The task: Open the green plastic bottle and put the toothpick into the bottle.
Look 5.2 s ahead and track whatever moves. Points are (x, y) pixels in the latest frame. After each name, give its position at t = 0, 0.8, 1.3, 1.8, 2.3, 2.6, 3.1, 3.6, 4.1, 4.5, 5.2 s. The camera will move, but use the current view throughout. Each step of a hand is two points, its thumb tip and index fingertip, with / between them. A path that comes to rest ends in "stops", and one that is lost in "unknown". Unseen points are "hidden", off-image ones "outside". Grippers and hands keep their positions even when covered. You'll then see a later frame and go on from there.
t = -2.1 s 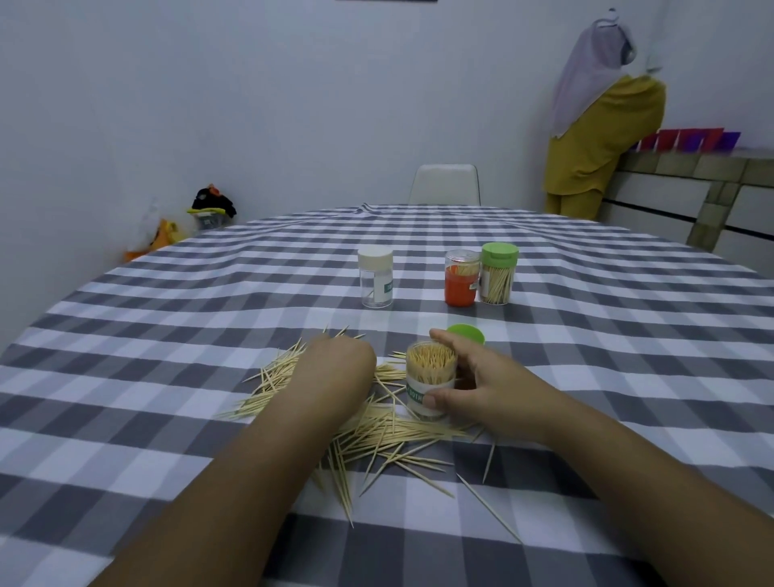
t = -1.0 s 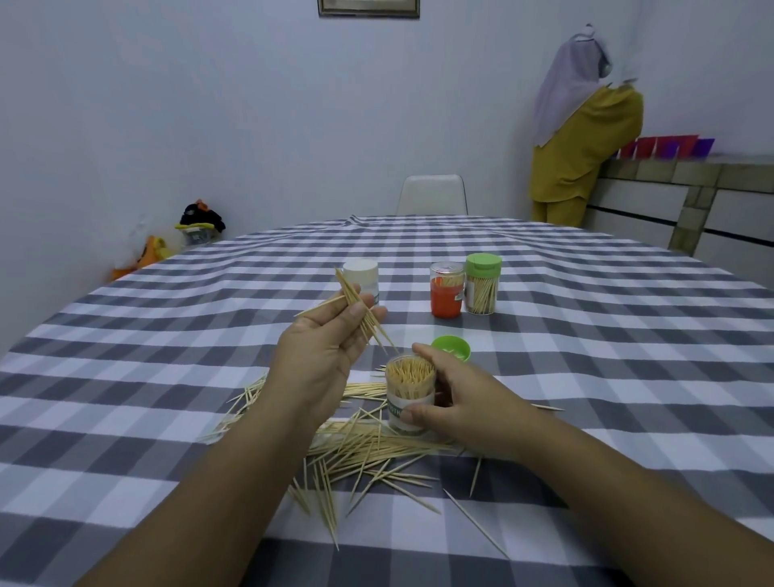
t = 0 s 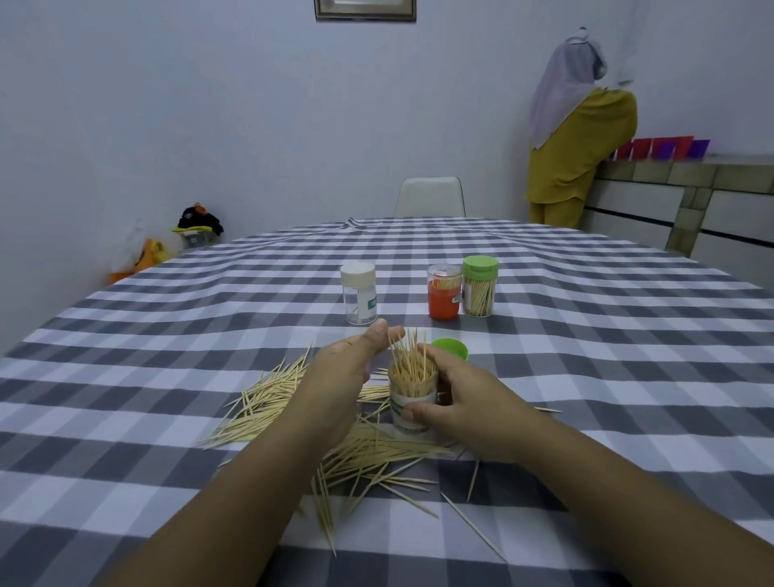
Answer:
clear toothpick bottle with green label: (412, 398) (406, 401) (404, 401) (409, 398) (403, 400) (404, 398) (417, 391) (417, 394) (417, 397) (420, 395) (433, 387)
left hand: (387, 321)/(409, 328) (402, 325)/(426, 334) (419, 337)/(432, 340) (418, 323)/(442, 350) (416, 348)/(425, 335) (407, 339)/(424, 341) (416, 366)/(440, 346) (375, 367)/(388, 360) (381, 498)/(369, 407) (366, 431)/(372, 415) (355, 390)/(352, 407)
right hand: (399, 402)/(399, 343) (392, 417)/(414, 326) (393, 413)/(415, 320) (387, 411)/(425, 316) (385, 417)/(425, 314) (391, 413)/(431, 309) (398, 402)/(440, 308) (409, 418)/(419, 333) (414, 426)/(411, 352) (412, 421)/(414, 344) (423, 404)/(430, 337)

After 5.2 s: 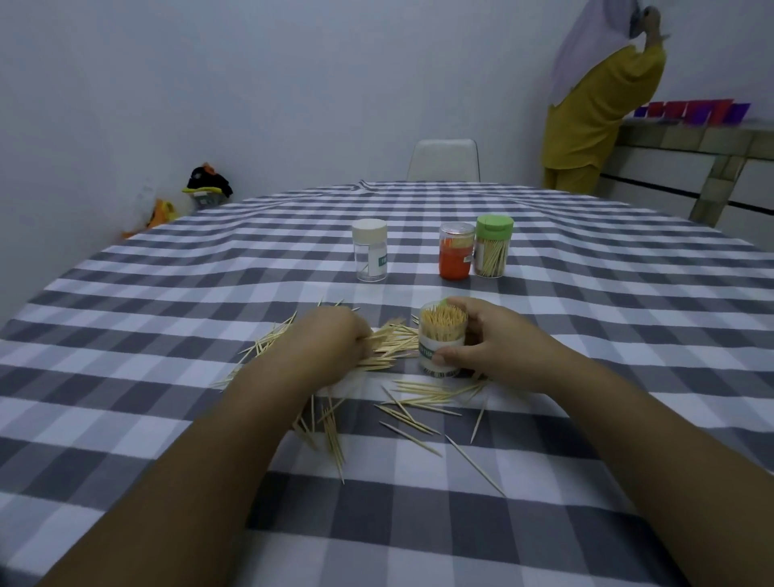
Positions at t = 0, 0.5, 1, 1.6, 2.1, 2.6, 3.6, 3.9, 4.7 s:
clear toothpick bottle with green label: (441, 340) (427, 347) (418, 349) (417, 350) (416, 355) (418, 354) (418, 354) (427, 365) (431, 363)
bunch of toothpicks: (381, 336) (367, 300) (347, 275) (399, 282) (406, 295) (409, 299) (419, 314) hidden hidden
left hand: (365, 341)/(362, 357) (371, 306)/(382, 310) (354, 272)/(369, 267) (408, 285)/(427, 295) (415, 292)/(432, 294) (420, 298)/(434, 291) (439, 339)/(443, 308) (442, 342)/(447, 322) (449, 350)/(448, 316)
right hand: (431, 355)/(440, 293) (416, 360)/(427, 294) (409, 362)/(419, 295) (401, 362)/(404, 299) (404, 336)/(422, 286) (428, 307)/(419, 298) (445, 293)/(435, 247) (421, 306)/(412, 253) (431, 300)/(405, 268)

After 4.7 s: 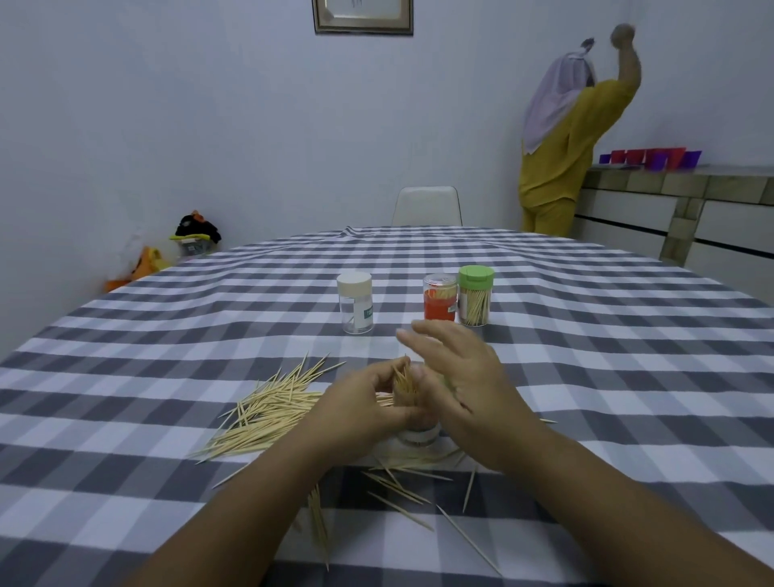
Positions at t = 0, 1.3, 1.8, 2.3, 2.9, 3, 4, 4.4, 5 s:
clear toothpick bottle with green label: (418, 424) (417, 404) (415, 405) (415, 408) (399, 413) (399, 413) (400, 416) (402, 415) (407, 415)
bunch of toothpicks: hidden hidden hidden (370, 371) (338, 318) (349, 321) (394, 358) (401, 362) (403, 368)
left hand: (436, 410)/(433, 372) (374, 414)/(365, 371) (351, 405)/(369, 383) (345, 384)/(359, 363) (336, 307)/(340, 292) (344, 312)/(350, 295) (395, 353)/(405, 340) (406, 363)/(414, 343) (414, 424)/(430, 383)
right hand: (415, 362)/(389, 327) (407, 420)/(408, 341) (405, 419)/(408, 343) (404, 421)/(409, 344) (384, 429)/(393, 347) (384, 428)/(394, 347) (381, 426)/(391, 340) (387, 426)/(403, 331) (397, 366)/(394, 309)

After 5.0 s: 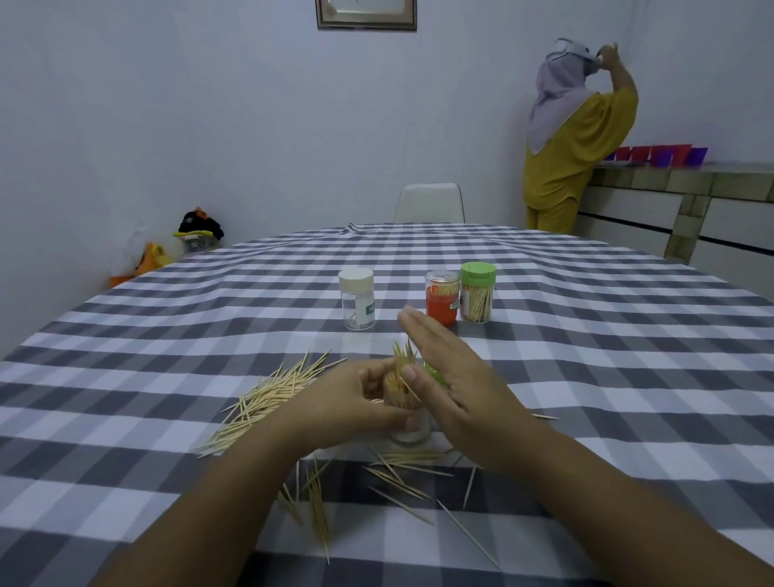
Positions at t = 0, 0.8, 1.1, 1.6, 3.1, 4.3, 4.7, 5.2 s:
clear toothpick bottle with green label: (408, 411) (404, 403) (405, 402) (422, 406) (420, 404) (415, 398) stops
green plastic lid: (434, 372) (434, 372) (434, 372) (434, 372) (434, 372) (453, 358) (457, 355) (439, 351)
left hand: (415, 421)/(431, 379) (412, 415)/(420, 374) (414, 414)/(422, 372) (433, 422)/(439, 379) (434, 419)/(439, 373) (428, 410)/(427, 367) stops
right hand: (398, 362)/(396, 305) (425, 391)/(396, 358) (413, 355)/(401, 353) (422, 346)/(419, 298) (438, 349)/(402, 355) (440, 376)/(430, 322) (436, 380)/(441, 314) (419, 380)/(426, 318)

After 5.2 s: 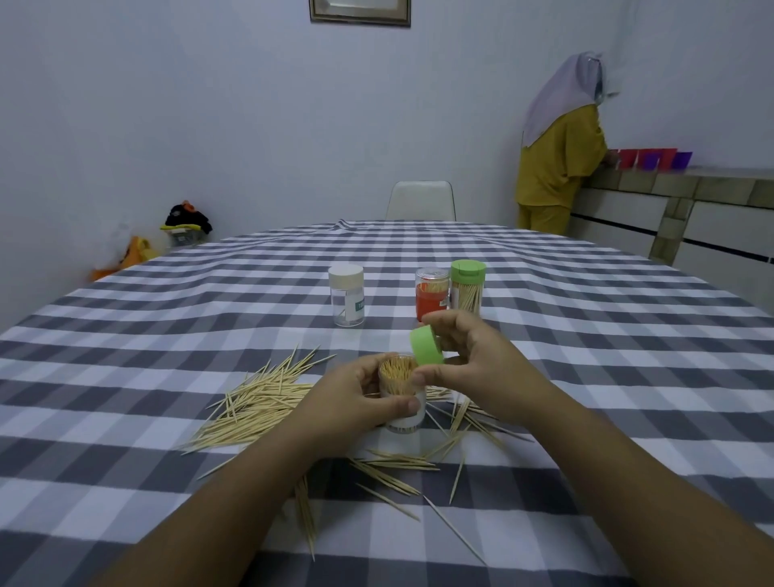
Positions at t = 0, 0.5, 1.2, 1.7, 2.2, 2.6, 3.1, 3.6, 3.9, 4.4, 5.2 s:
clear toothpick bottle with green label: (402, 395) (403, 401) (406, 403) stops
green plastic lid: (427, 347) (410, 360) stops
left hand: (417, 408)/(414, 366) (416, 408)/(419, 357) (413, 406)/(404, 334) (413, 407)/(409, 338) (413, 406)/(411, 342) (418, 407)/(413, 339) stops
right hand: (407, 376)/(415, 314) (392, 374)/(386, 328) (386, 375)/(416, 310) (385, 374)/(407, 332) (389, 380)/(396, 335) (390, 380)/(393, 336) (398, 394)/(392, 350) (395, 387)/(402, 348) (393, 379)/(399, 334) (387, 379)/(413, 342) (394, 377)/(403, 328)

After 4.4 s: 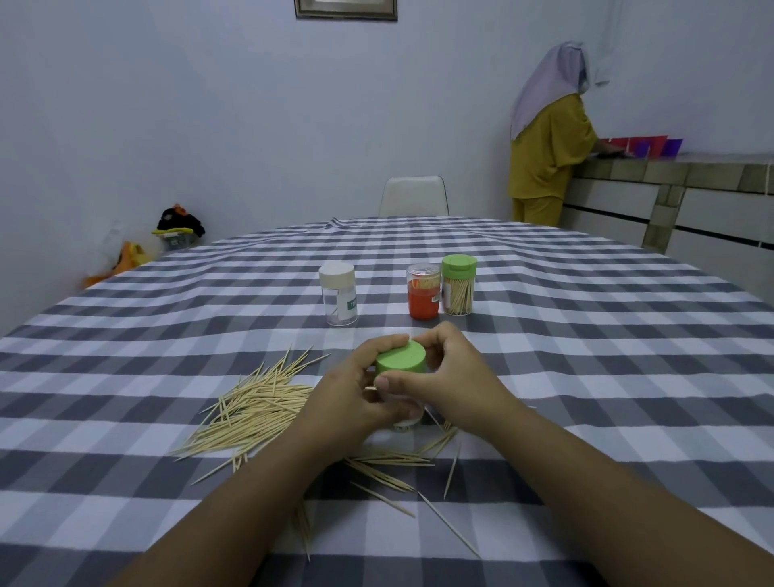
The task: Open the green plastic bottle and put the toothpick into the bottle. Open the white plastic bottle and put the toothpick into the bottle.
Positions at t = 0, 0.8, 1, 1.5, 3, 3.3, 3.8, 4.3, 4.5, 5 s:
clear toothpick bottle with green label: (405, 403) (403, 398) (404, 400) (403, 401) (391, 298) stops
green plastic lid: (400, 358) (400, 357) (400, 355) (401, 358) (394, 274) stops
clear bottle with white lid: (339, 294) (339, 294) (339, 294) (339, 294) (339, 294) (339, 294) (342, 294) (341, 302) (358, 316) (388, 389)
left hand: (418, 415)/(412, 340) (415, 413)/(408, 338) (415, 413)/(407, 338) (414, 415)/(407, 339) (399, 310)/(379, 257) (354, 301)/(340, 252) (344, 302)/(320, 257) (343, 304)/(317, 260) (361, 325)/(335, 268) (403, 418)/(375, 354)
right hand: (378, 377)/(404, 338) (386, 374)/(394, 325) (380, 374)/(403, 337) (382, 375)/(393, 329) (389, 293)/(401, 289) (367, 287)/(376, 285) (337, 288)/(347, 282) (340, 298)/(349, 282) (358, 316)/(370, 296) (388, 402)/(404, 371)

